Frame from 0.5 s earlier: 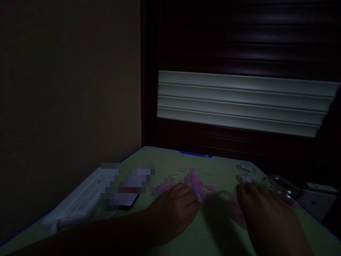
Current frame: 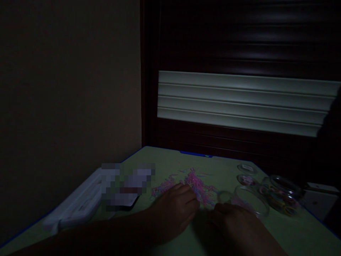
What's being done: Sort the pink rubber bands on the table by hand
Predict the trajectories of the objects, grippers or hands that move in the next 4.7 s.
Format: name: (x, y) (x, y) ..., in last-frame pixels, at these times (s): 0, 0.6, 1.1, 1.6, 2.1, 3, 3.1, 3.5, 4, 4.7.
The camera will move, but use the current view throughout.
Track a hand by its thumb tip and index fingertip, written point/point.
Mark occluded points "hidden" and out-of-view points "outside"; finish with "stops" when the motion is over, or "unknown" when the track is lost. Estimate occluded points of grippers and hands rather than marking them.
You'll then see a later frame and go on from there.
left hand: (195, 210)/(197, 212) (183, 196)/(187, 198) (178, 196)/(182, 198) (181, 195)/(184, 199) (181, 194)/(186, 199) (190, 198)/(197, 199) (192, 201)/(198, 202) (199, 212)/(204, 209) (202, 219)/(206, 215) (201, 216)/(206, 213)
right hand: (221, 220)/(213, 225) (222, 221)/(213, 227) (223, 222)/(213, 227) (222, 223)/(213, 228) (218, 221)/(212, 227) (219, 222)/(212, 226) (220, 220)/(212, 224) (225, 211)/(211, 210) (225, 215)/(214, 217) (230, 211)/(217, 216)

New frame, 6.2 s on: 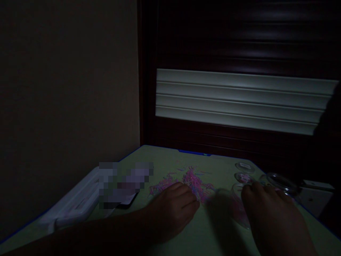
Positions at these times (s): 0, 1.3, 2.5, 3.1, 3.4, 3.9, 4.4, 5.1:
left hand: (196, 208)/(200, 209) (192, 205)/(191, 209) (181, 195)/(182, 200) (180, 193)/(180, 199) (180, 193)/(182, 198) (181, 193)/(183, 197) (182, 194)/(183, 197) (182, 195)/(186, 199)
right hand: (260, 202)/(246, 201) (222, 223)/(213, 228) stops

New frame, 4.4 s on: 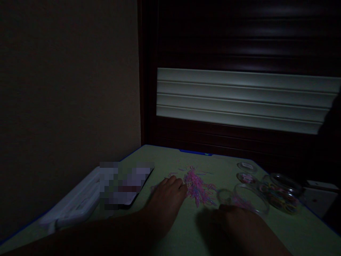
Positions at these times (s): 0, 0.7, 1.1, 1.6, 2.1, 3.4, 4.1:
left hand: (183, 194)/(184, 197) (184, 195)/(187, 199) (189, 196)/(193, 198) (197, 207)/(198, 213) (200, 210)/(197, 217) (196, 206)/(200, 207) (194, 208)/(199, 209)
right hand: (225, 226)/(216, 232) (224, 225)/(216, 230) (223, 218)/(212, 220) (220, 212)/(210, 219) (220, 215)/(211, 223) unknown

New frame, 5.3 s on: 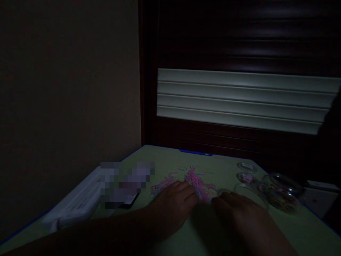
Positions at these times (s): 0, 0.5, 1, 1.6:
right hand: (231, 211)/(217, 213) (224, 219)/(214, 224) stops

